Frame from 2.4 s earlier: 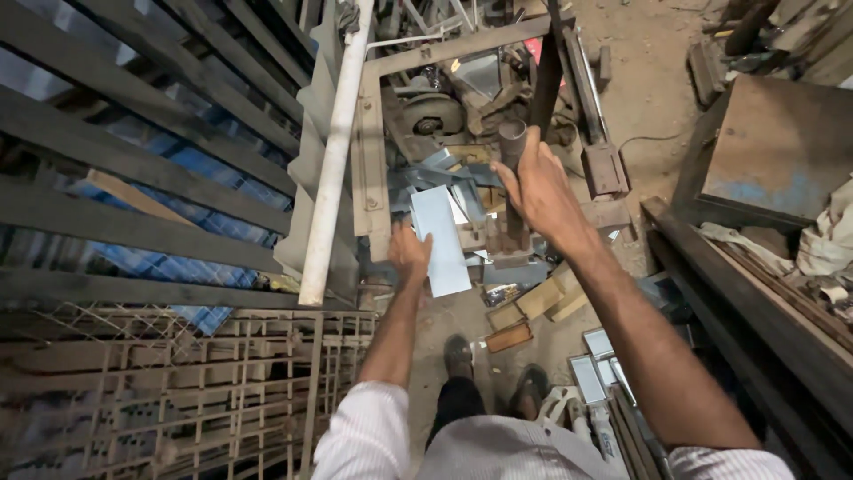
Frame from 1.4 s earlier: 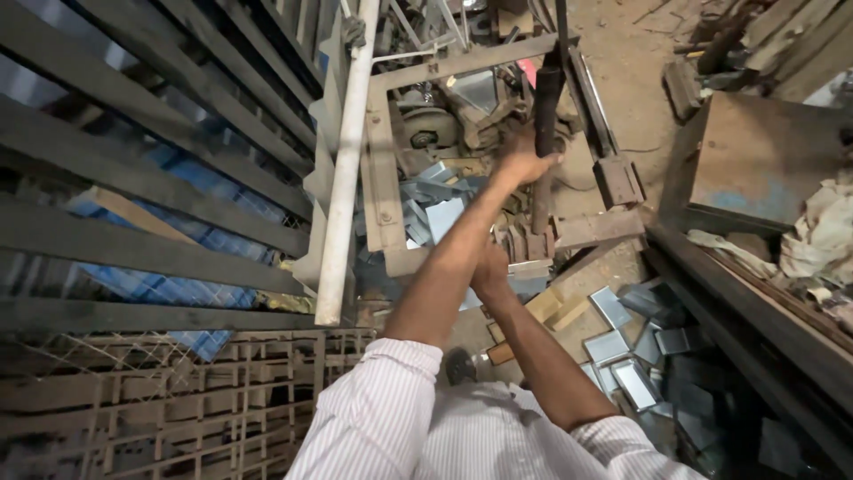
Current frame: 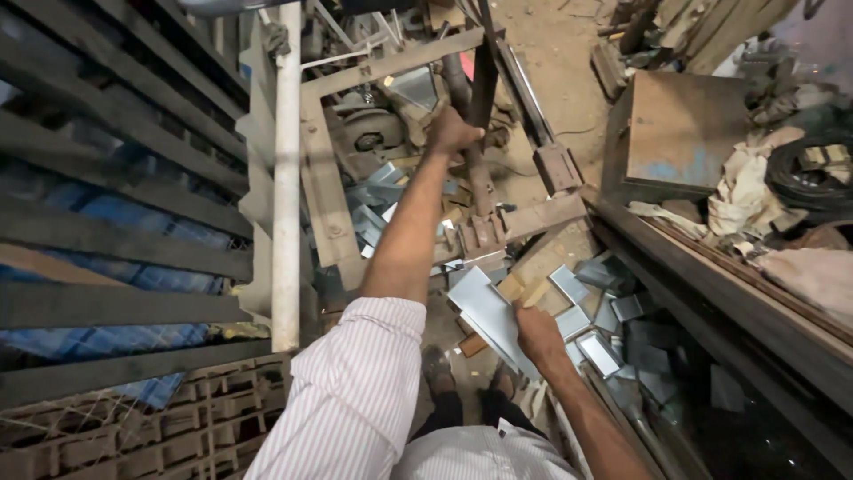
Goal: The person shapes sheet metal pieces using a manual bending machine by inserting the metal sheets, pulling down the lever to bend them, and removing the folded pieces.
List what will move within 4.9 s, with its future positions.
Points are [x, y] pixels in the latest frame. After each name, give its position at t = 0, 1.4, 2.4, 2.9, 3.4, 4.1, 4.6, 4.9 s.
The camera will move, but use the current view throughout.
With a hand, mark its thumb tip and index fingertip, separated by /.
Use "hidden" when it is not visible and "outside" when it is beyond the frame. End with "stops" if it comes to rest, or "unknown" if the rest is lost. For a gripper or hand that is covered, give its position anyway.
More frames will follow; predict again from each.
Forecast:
rusty pipe lever of the bending machine: [468, 136] [463, 132] [463, 131] [470, 146] [483, 191] [520, 302] [536, 307] [531, 295]
flanged galvanized metal sheet: [496, 321] [500, 297] [498, 295] [494, 292] [485, 285] [503, 301] stops
left hand: [480, 134]/[463, 119] [478, 131]/[457, 118] [478, 132]/[459, 121] [484, 157]/[467, 141] [496, 200]/[491, 186] [527, 287]/[520, 275] [541, 304]/[538, 285] [544, 295]/[535, 278]
right hand: [527, 322]/[518, 307] [520, 292]/[518, 277] [519, 293]/[515, 267] [515, 294]/[511, 275] [505, 285]/[501, 264] [561, 297]/[528, 308] [575, 339]/[553, 358] [598, 286]/[566, 286]

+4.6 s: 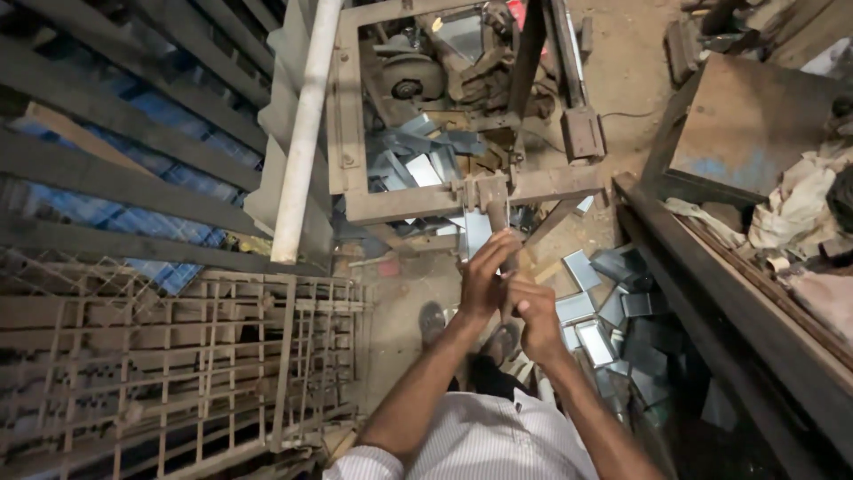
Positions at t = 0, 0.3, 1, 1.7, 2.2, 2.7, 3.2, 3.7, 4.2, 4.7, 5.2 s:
rusty pipe lever of the bending machine: [505, 260] [506, 250] [502, 125] [497, 77] [492, 85] [493, 80] [487, 64] [499, 77] [493, 70] stops
flanged galvanized metal sheet: [480, 237] [480, 237] [484, 245] [499, 229] [500, 230] [493, 223] [493, 226] [527, 266] [504, 268] [490, 249] [484, 243]
left hand: [515, 262]/[516, 242] [519, 253]/[515, 234] [521, 120]/[507, 116] [515, 55]/[512, 74] [509, 59]/[506, 76] [507, 51]/[511, 76] [501, 35]/[499, 50] [514, 47]/[511, 65] [509, 40]/[511, 60] stops
right hand: [527, 292]/[507, 312] [576, 256]/[546, 251] [504, 252]/[508, 227] [467, 233]/[481, 223] [469, 234]/[486, 224] [460, 225]/[482, 219] [461, 237]/[495, 221] [533, 279]/[521, 272] [524, 266]/[530, 251] [510, 240]/[513, 226] [506, 230]/[506, 219]

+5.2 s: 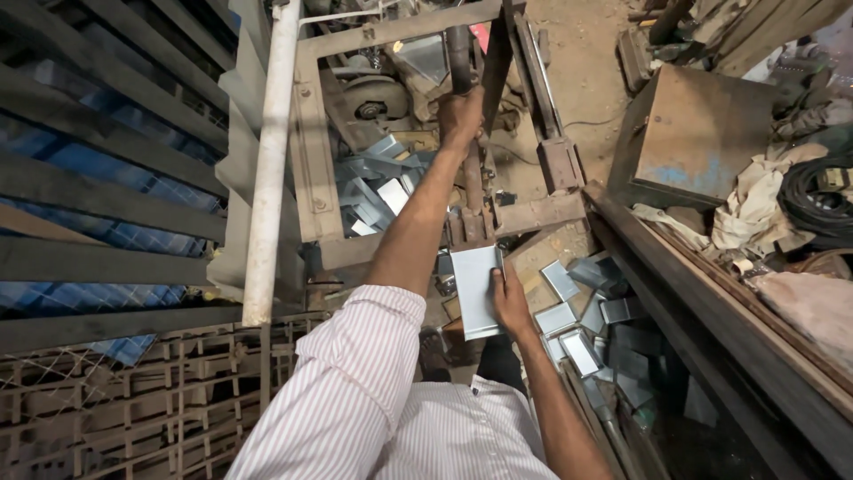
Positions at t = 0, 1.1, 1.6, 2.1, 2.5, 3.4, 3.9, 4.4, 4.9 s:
rusty pipe lever of the bending machine: [467, 117] [468, 194] [492, 222] [486, 303] [495, 291] [470, 157] [462, 144] [452, 144] [468, 146]
flanged galvanized metal sheet: [478, 291] [460, 296] [460, 296] [460, 296] [454, 274] [463, 289] [450, 273] [472, 338] hidden
left hand: [479, 87]/[481, 108] [488, 186]/[478, 197] [505, 230]/[501, 220] [513, 305]/[497, 304] [513, 289]/[500, 289] [493, 148]/[490, 165] [476, 131]/[471, 145] [470, 121]/[472, 137] [486, 128]/[480, 146]
right hand: [497, 271]/[495, 258] [494, 288]/[491, 254] [536, 188]/[481, 220] [558, 345]/[509, 335] [460, 331]/[465, 320] [471, 308]/[464, 301] [459, 293]/[456, 294] [485, 358]/[479, 333] [578, 332]/[598, 297]

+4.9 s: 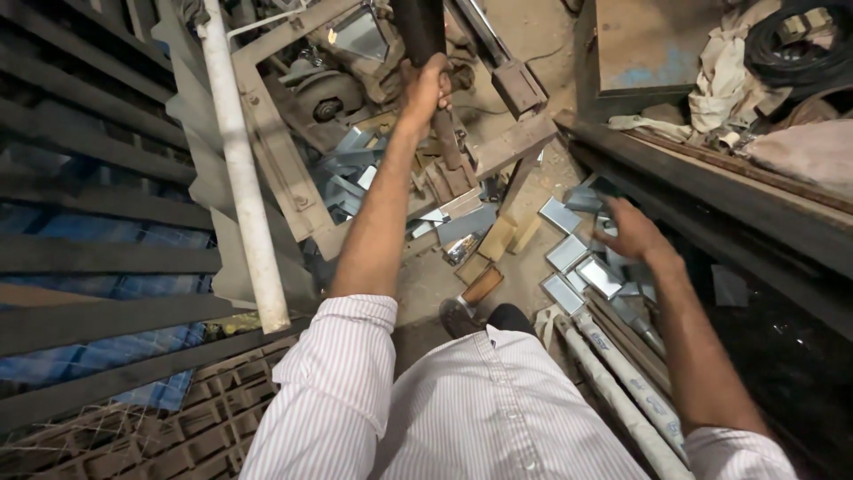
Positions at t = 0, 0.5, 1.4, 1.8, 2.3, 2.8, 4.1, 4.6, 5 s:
rusty pipe lever of the bending machine: [432, 83] [429, 94] [449, 107] [447, 106] [451, 107] [443, 105] [432, 100] [438, 107] [440, 102]
flanged galvanized metal sheet: [467, 225] [467, 225] [467, 225] [467, 225] [467, 225] [467, 225] [372, 299] [369, 231] [370, 229]
left hand: [443, 59]/[443, 79] [443, 81]/[444, 97] [472, 102]/[460, 79] [472, 103]/[463, 81] [468, 122]/[456, 108] [406, 286]/[401, 279] [369, 322]/[364, 314] [360, 242]/[357, 246] [359, 234]/[340, 230]
right hand: [592, 234]/[601, 196] [422, 43]/outside [417, 74]/[434, 71] [414, 74]/[423, 65] [413, 75]/[426, 72] [411, 75]/[416, 74] stops

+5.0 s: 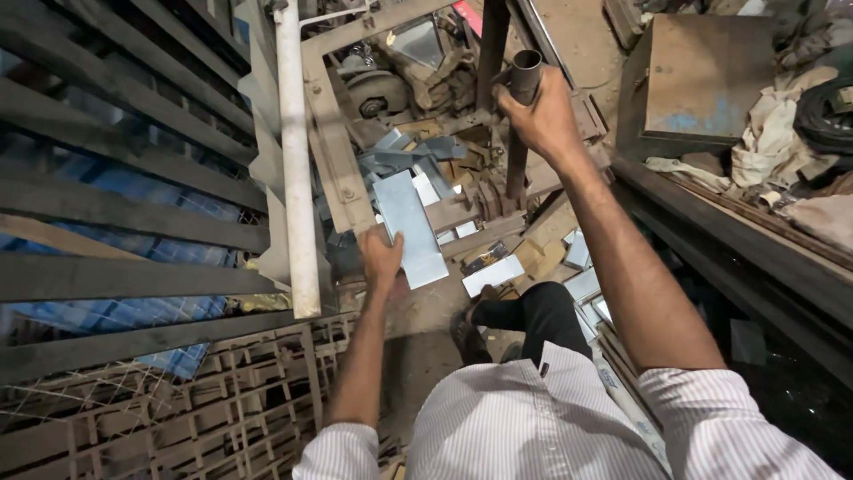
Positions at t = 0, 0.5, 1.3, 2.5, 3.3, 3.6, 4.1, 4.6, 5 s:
rusty pipe lever of the bending machine: [521, 123] [513, 112] [508, 113] [531, 136] [543, 118] [525, 127] [518, 95] [508, 91] [485, 78]
flanged galvanized metal sheet: [409, 229] [453, 220] stops
flanged galvanized metal sheet: [493, 275] [449, 298] [368, 327] [413, 226] [417, 203] [417, 203] [412, 211] [451, 242] [522, 275]
left hand: [399, 232]/[380, 225] [427, 312]/[419, 294] [355, 324]/[355, 328] [380, 229]/[373, 227] [530, 157]/[518, 111] [519, 143]/[504, 95] [523, 111]/[495, 29] [523, 81]/[506, 55] [496, 61]/[478, 48]
right hand: [495, 89]/[502, 95] [487, 80]/[494, 84] [487, 85]/[500, 88] [503, 103]/[512, 106] [510, 82]/[529, 60] [552, 153]/[596, 126] [431, 232]/[446, 221] [475, 250]/[477, 245] [545, 277]/[541, 264]

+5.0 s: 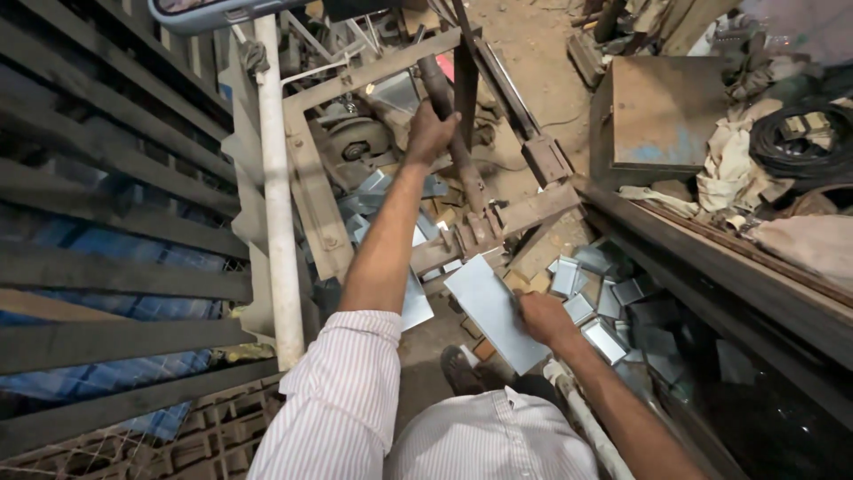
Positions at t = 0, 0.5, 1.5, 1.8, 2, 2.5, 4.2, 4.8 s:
rusty pipe lever of the bending machine: [450, 131] [451, 132] [449, 135] [451, 134] [450, 134] [456, 145] [475, 207] [536, 312]
flanged galvanized metal sheet: [497, 313] [517, 304] [502, 300] [501, 299] [501, 298] [496, 299] [516, 331] [516, 331]
left hand: [458, 115]/[441, 104] [457, 115]/[438, 104] [456, 118]/[439, 105] [457, 117]/[439, 106] [457, 116]/[439, 106] [465, 130]/[449, 120] [489, 212]/[477, 203] [552, 297]/[539, 297]
right hand: [524, 313]/[520, 300] [545, 304]/[546, 300] [522, 285]/[526, 290] [518, 284]/[523, 286] [518, 284]/[523, 284] [519, 295]/[522, 290] unknown

